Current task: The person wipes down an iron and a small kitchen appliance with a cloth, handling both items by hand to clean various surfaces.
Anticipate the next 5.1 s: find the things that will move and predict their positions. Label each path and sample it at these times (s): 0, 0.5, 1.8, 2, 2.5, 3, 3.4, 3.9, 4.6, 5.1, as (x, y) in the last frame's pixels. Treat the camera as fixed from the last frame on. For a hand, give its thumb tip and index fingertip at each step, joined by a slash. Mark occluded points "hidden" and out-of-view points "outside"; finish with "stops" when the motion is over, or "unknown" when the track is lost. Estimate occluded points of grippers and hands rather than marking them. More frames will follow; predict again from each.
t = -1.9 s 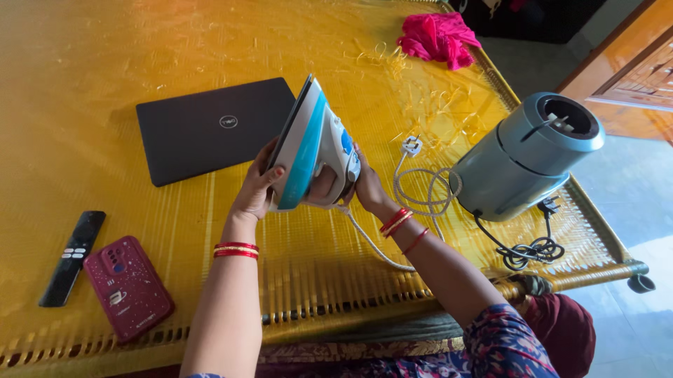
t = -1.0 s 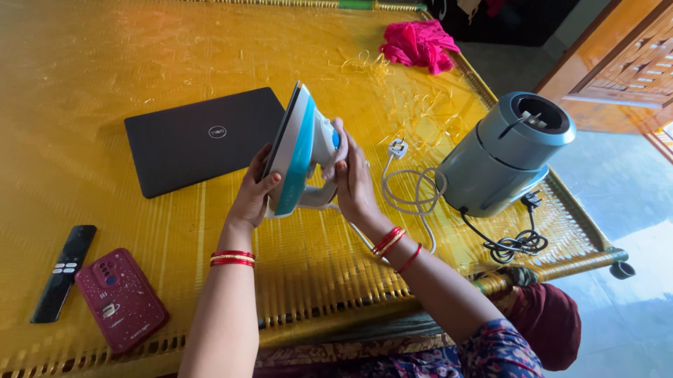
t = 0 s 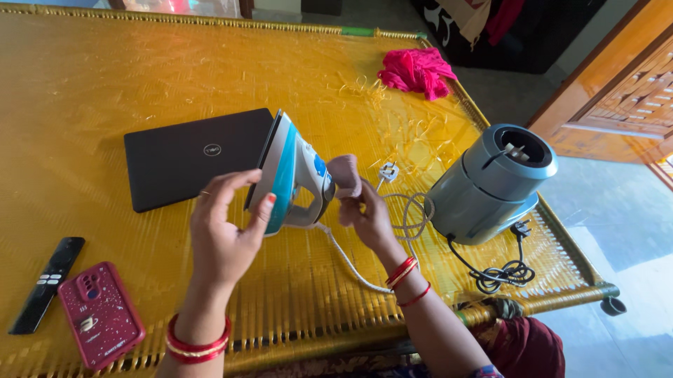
white and teal steam iron: (291, 176) (288, 177) (290, 179) (290, 175) (287, 159) (293, 176) (304, 173) (298, 171) (291, 179) (291, 179)
small pale pink cloth: (345, 176) (335, 191) (305, 202) (305, 199) (305, 185) (309, 197) (316, 194) (340, 216) (287, 168) (333, 202)
left hand: (272, 196)/(256, 175) (300, 235)/(293, 215) (355, 251)/(361, 217) (336, 214)/(319, 176) (385, 296)/(363, 293) outside (220, 168)/(231, 171) (212, 305)/(224, 316) (272, 370)/(260, 350) outside
right hand: (344, 203)/(342, 188) (332, 209)/(335, 198) (309, 214)/(316, 189) (309, 214)/(316, 191) (309, 198)/(317, 177) (316, 206)/(322, 185) (321, 209)/(330, 191) (333, 209)/(341, 194) (286, 202)/(268, 183) (348, 208)/(329, 197)

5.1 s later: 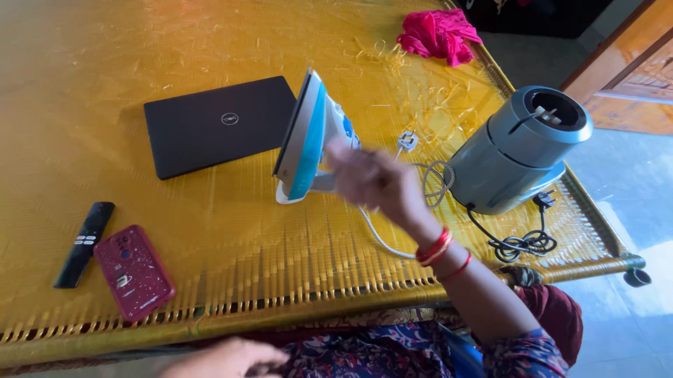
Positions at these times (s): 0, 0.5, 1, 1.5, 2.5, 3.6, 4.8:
white and teal steam iron: (313, 140) (311, 138) (315, 145) (317, 141) (317, 141) (305, 128) (320, 123)
small pale pink cloth: (350, 168) (349, 134) (347, 163) (346, 162) (344, 167) (321, 88) (346, 138)
left hand: outside/(265, 349) (371, 249)/(376, 239) outside outside outside (248, 138)/(279, 129) (265, 148)/(263, 128)
right hand: (366, 174)/(347, 163) (334, 157)/(351, 121) (337, 170)/(349, 144) (336, 171)/(353, 139) (337, 166)/(346, 136) (319, 121)/(333, 73) (344, 148)/(345, 123)

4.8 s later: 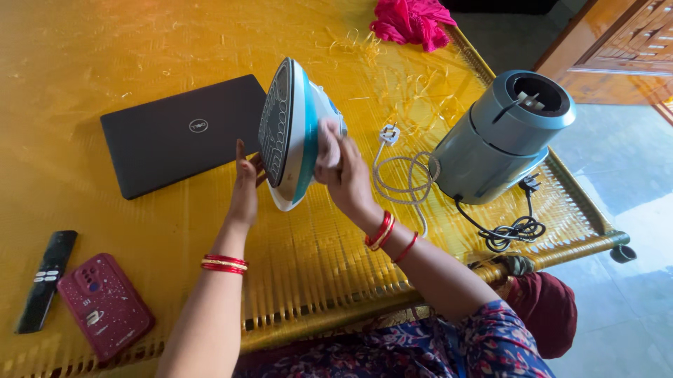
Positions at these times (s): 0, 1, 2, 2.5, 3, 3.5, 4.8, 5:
small pale pink cloth: (328, 149) (338, 200) (297, 191) (304, 183) (307, 166) (305, 168) (285, 194) (287, 197)
left hand: (241, 166)/(237, 141) (318, 201)/(313, 199) (249, 159)/(237, 132) (327, 72)/(299, 54) (327, 80)/(302, 74) (323, 85)/(298, 75) stops
right hand: (327, 160)/(325, 134) (342, 209)/(335, 189) (309, 209)/(282, 193) (314, 195)/(287, 182) (318, 178)/(303, 160) (317, 179)/(293, 160) (263, 218)/(259, 208) (289, 221)/(276, 207)

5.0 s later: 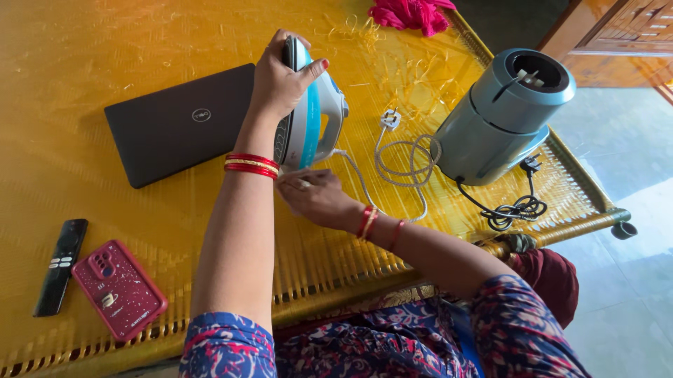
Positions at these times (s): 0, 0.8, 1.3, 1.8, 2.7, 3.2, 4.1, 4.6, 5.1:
white and teal steam iron: (310, 111) (313, 111) (314, 121) (311, 128) (308, 124) (309, 125) (285, 127) (279, 132) (279, 131)
small pale pink cloth: (294, 176) (325, 163) (333, 72) (347, 96) (320, 79) (342, 158) (309, 165) (321, 132) (306, 147)
left hand: (327, 63)/(303, 49) (330, 58)/(304, 42) (315, 61)/(306, 15) (338, 64)/(299, 28) (308, 61)/(305, 23) (314, 59)/(304, 27) (274, 55)/(275, 40) (273, 59)/(272, 37) (271, 59)/(272, 35)
right hand: (296, 200)/(284, 187) (327, 160)/(323, 148) (338, 69)/(326, 58) (371, 77)/(334, 79) (325, 76)/(319, 63) (346, 135)/(332, 140) (319, 143)/(301, 141) (335, 136)/(320, 133) (306, 154)/(301, 134)

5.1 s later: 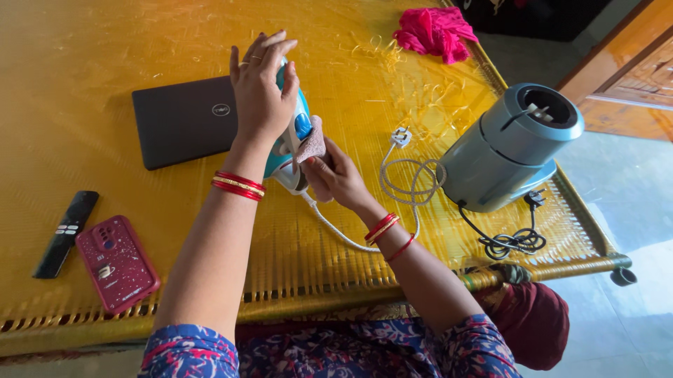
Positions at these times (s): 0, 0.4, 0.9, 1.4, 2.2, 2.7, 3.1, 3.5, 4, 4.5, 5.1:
white and teal steam iron: (288, 133) (289, 134) (287, 131) (278, 132) (276, 127) (276, 131) (274, 125) (282, 129) (281, 124) (294, 131) (294, 128)
small pale pink cloth: (312, 152) (330, 138) (313, 128) (293, 184) (308, 154) (301, 89) (310, 158) (314, 157) (319, 157) (317, 167) (304, 171)
left hand: (290, 65)/(293, 43) (290, 65)/(291, 44) (287, 66)/(292, 47) (286, 65)/(288, 50) (294, 73)/(271, 60) (295, 82)/(289, 62) (294, 77)/(287, 57) (297, 88)/(294, 74) (292, 75)/(288, 64) (303, 69)/(296, 60) (303, 69)/(294, 59)
right hand: (312, 159)/(310, 140) (333, 135)/(325, 127) (307, 148)/(305, 145) (296, 192)/(293, 191) (306, 158)/(304, 154) (306, 111)/(304, 86) (313, 158)/(308, 157) (301, 131)/(295, 126) (317, 161)/(314, 159) (320, 168)/(327, 147) (304, 192)/(294, 182)

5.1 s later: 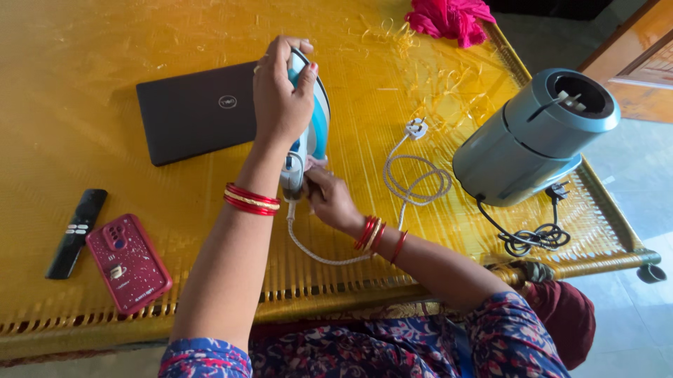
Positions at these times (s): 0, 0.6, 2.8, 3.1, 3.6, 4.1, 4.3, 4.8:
white and teal steam iron: (305, 128) (308, 131) (317, 123) (332, 115) (338, 111) (346, 112) (344, 109) (336, 116)
small pale pink cloth: (314, 170) (327, 172) (330, 169) (351, 159) (355, 145) (365, 165) (363, 152) (362, 154)
left hand: (313, 65)/(304, 54) (313, 67)/(303, 55) outside outside (361, 16)/outside (374, 37)/(359, 44) (385, 49)/(371, 32) (363, 17)/outside
right hand: (314, 192)/(304, 182) (302, 200)/(302, 182) (332, 184)/(333, 169) (352, 171)/(357, 158) (357, 153)/(361, 152) (355, 147)/(356, 145) (353, 129)/(360, 128) (351, 128)/(361, 131)

